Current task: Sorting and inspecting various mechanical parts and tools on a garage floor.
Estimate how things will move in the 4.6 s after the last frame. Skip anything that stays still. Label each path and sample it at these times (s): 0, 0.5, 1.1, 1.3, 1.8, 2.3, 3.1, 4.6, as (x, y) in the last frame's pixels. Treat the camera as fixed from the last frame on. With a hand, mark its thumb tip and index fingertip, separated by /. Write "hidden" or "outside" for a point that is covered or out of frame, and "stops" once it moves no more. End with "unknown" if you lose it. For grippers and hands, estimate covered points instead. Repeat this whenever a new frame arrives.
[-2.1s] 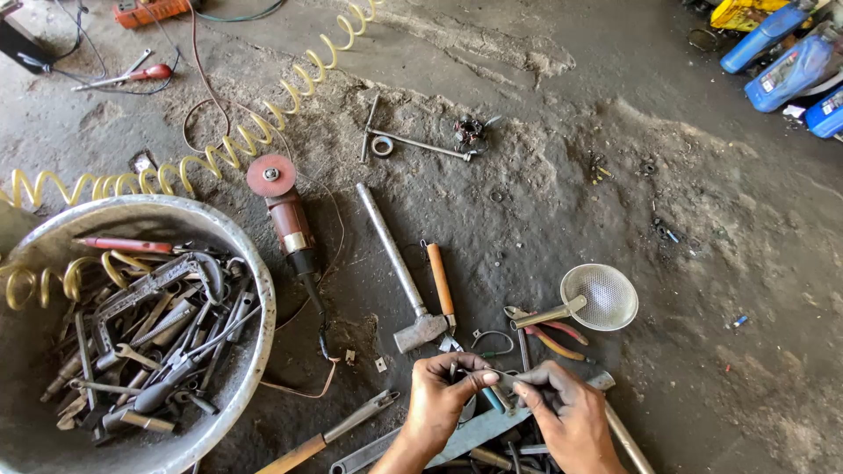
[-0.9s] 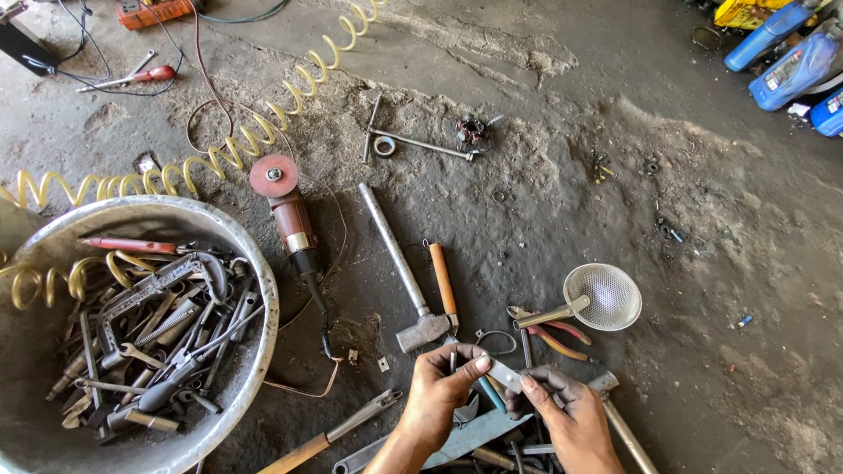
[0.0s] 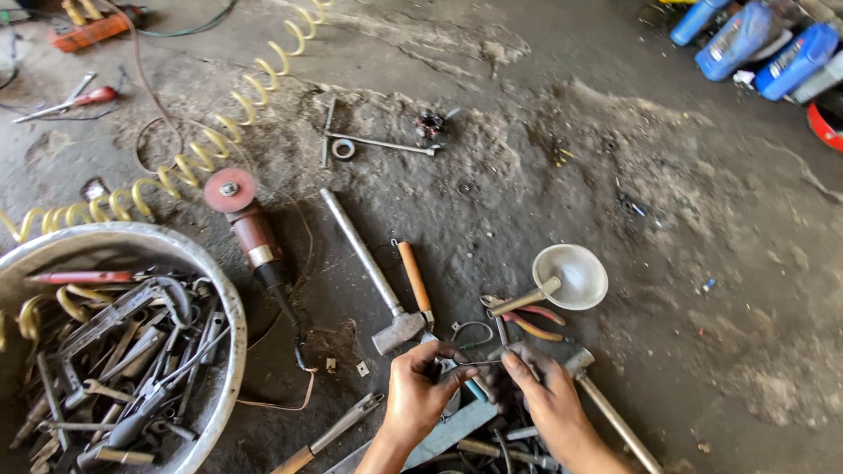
flat metal strip: (483, 363) (530, 366) (532, 395) (542, 397) hidden hidden hidden hidden
dark tubular socket: (436, 367) (481, 374) (453, 383) (410, 365) (475, 410) hidden hidden hidden
left hand: (472, 374)/(457, 363) (471, 355)/(484, 380) (486, 384)/(482, 379) (438, 364)/(436, 357) (508, 432)/(492, 418) (514, 451)/(517, 440) (507, 462)/(511, 462) (537, 455)/(538, 453)
right hand: (510, 357)/(502, 372) (547, 368)/(541, 356) (525, 399)/(524, 383) (534, 410)/(535, 397) (505, 446)/(504, 427) (567, 407)/(567, 405) outside outside/(572, 471)

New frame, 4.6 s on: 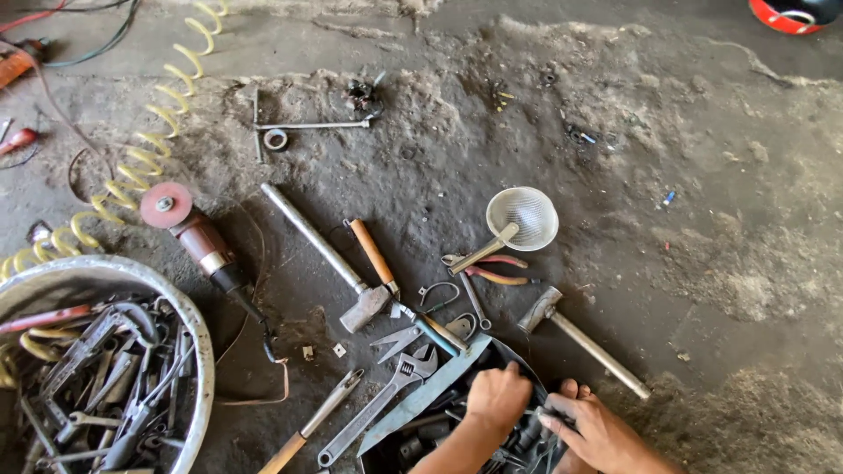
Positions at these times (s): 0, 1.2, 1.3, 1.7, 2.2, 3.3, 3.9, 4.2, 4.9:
flat metal strip: hidden (404, 321) (380, 312) (348, 324) (342, 324) (370, 341) hidden hidden hidden
dark tubular socket: hidden (324, 335) (328, 335) (323, 336) (319, 340) (336, 359) (375, 365) (418, 376) hidden
left hand: (513, 398)/(515, 396) (340, 331)/(333, 319) (343, 333)/(335, 319) (334, 333)/(328, 318) (330, 339)/(324, 319) (358, 349)/(357, 344) (404, 367)/(400, 362) (447, 381)/(443, 374) (452, 366)/(447, 363)
right hand: (547, 420)/(547, 406) (404, 327)/(408, 321) (378, 321)/(383, 317) (348, 326)/(348, 329) (336, 325)/(339, 331) (364, 349)/(365, 337) (416, 375)/(413, 360) (457, 393)/(461, 377) (461, 378)/(466, 364)

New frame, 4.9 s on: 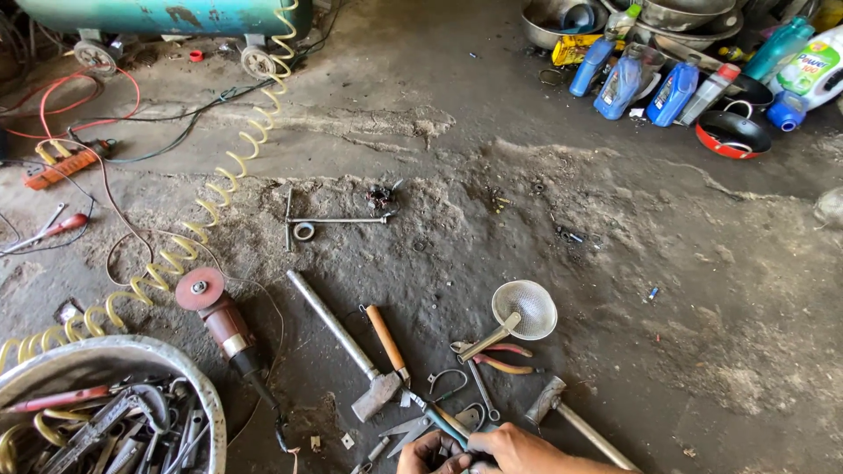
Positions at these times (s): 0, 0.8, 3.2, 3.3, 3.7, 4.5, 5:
small square metal piece: (315, 442) (315, 442) (315, 442) (315, 442) (320, 457) (371, 449) (421, 441)
left hand: (464, 458)/(459, 454) (423, 418)/(419, 417) outside/(328, 452) outside/(308, 451) outside/(315, 456) (403, 444)/(391, 438) (422, 452)/(388, 433)
right hand: (476, 470)/(480, 455) (496, 451)/(499, 441) unknown

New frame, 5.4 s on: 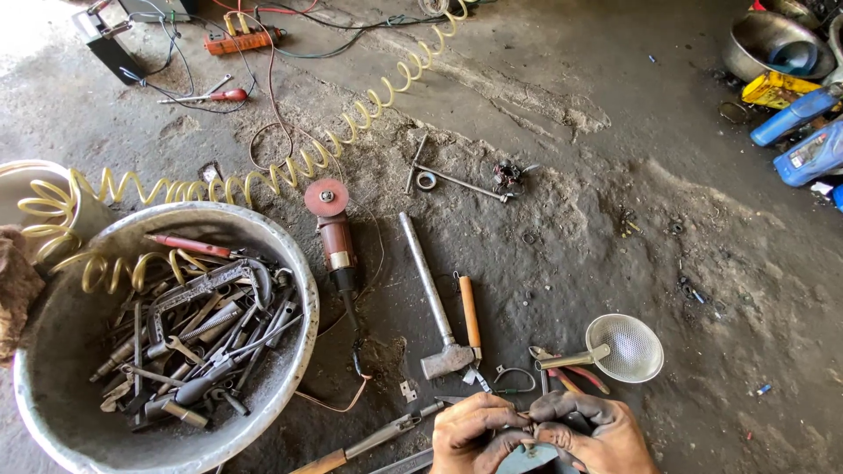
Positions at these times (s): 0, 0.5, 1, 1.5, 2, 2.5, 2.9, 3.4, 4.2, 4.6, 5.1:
small steel hammer: hidden hidden hidden (613, 442) (613, 442) (613, 442) (613, 442) (613, 442) (613, 442) (613, 442) (626, 463)
flat metal strip: hidden hidden (510, 405) (460, 358) (480, 388) (478, 388) (463, 378) stops
dark tubular socket: hidden hidden hidden hidden (406, 388) (417, 369) (409, 372) (413, 381) (440, 365) (448, 363) (451, 362)
left hand: (530, 437)/(520, 422) (519, 445)/(509, 424) (400, 405)/(392, 378) (373, 393)/(365, 382) (413, 382)/(408, 370) (428, 356)/(418, 342) (410, 371)/(404, 356) (431, 376)/(425, 363) (447, 366)/(448, 348) (441, 372)/(450, 350) (449, 370)/(458, 351)
right hand: (543, 433)/(543, 418) (541, 431)/(543, 421) (486, 410)/(490, 405) (447, 357)/(445, 378) (474, 408)/(471, 389) (473, 397)/(467, 374) (462, 381)/(469, 365) (458, 376)/(469, 369) (458, 377)/(465, 366) (478, 361)/(487, 357) outside/(648, 461)

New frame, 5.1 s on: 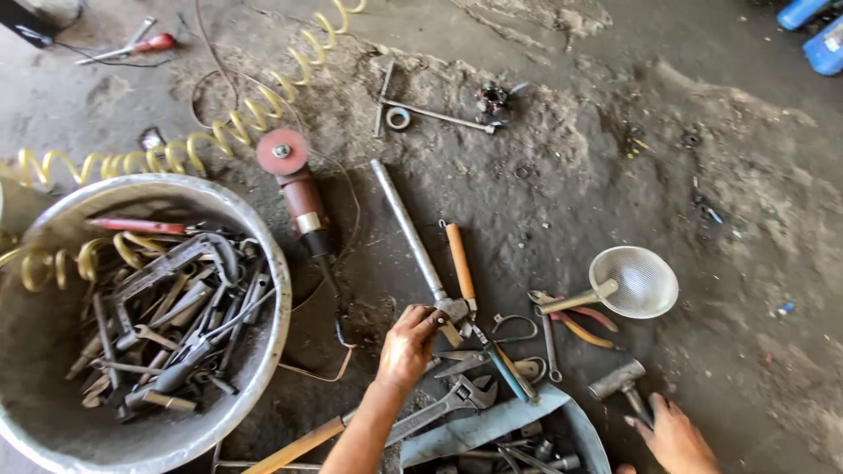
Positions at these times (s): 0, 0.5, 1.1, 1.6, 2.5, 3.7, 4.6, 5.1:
small steel hammer: (632, 395) (581, 342) (483, 331) (488, 332) (500, 310) stops
flat metal strip: (450, 333) (445, 333) (445, 333) (437, 328) (434, 335) (492, 367) (509, 367) (488, 347)
dark tubular socket: (436, 323) (432, 322) (427, 319) (423, 318) (417, 341) (437, 365) (439, 374) (433, 359)
left hand: (435, 331)/(443, 310) (432, 328)/(439, 308) (431, 330)/(439, 315) (430, 325)/(431, 311) (436, 332)/(430, 327) (469, 362)/(471, 355) (476, 371)/(485, 365) (461, 348)/(465, 351)
right hand: (631, 416)/(656, 390) (584, 377)/(604, 350) (498, 360)/(508, 337) (503, 361)/(512, 340) (507, 333)/(520, 318) (516, 378)/(506, 369) (526, 387)/(530, 370) (508, 362)/(510, 343)

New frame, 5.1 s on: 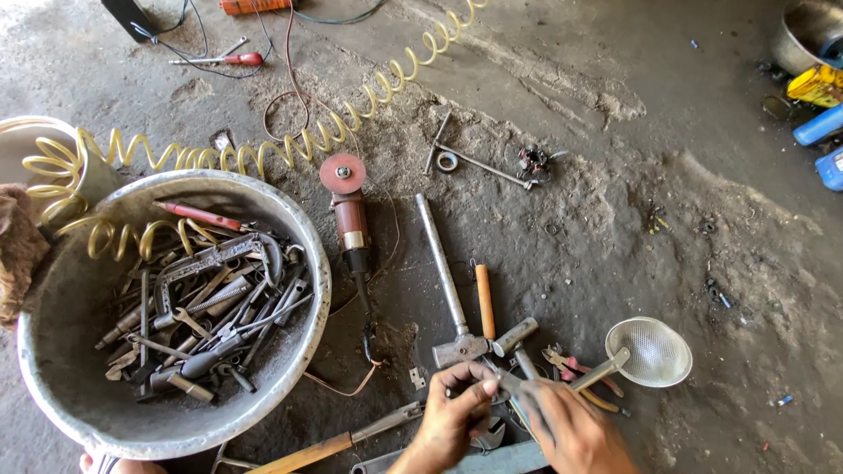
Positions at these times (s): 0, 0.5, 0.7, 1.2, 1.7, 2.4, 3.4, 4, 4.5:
small steel hammer: (524, 358) (524, 358) (524, 358) (524, 358) (526, 348) (514, 361) (522, 345) (544, 358) (544, 358)
flat metal strip: (514, 386) (473, 363) (471, 365) (465, 360) (469, 360) (468, 362) (462, 358) (454, 357) (466, 355)
dark tubular socket: (461, 388) (421, 356) (432, 345) (445, 345) (457, 348) (457, 349) (437, 345) (418, 349) (419, 356)
left hand: (490, 382)/(492, 386) (438, 354)/(432, 343) (449, 347)/(443, 335) (453, 351)/(454, 333) (456, 358)/(467, 342) (454, 358)/(467, 339) (448, 347)/(449, 339) (428, 344)/(431, 341) (420, 348)/(431, 348)
right hand: (530, 404)/(535, 385) (482, 372)/(480, 373) (478, 372)/(478, 371) (472, 369)/(472, 367) (503, 358)/(514, 358) (512, 386)/(516, 369) (522, 360)/(536, 357) (459, 371)/(472, 365) (486, 362)/(484, 363)

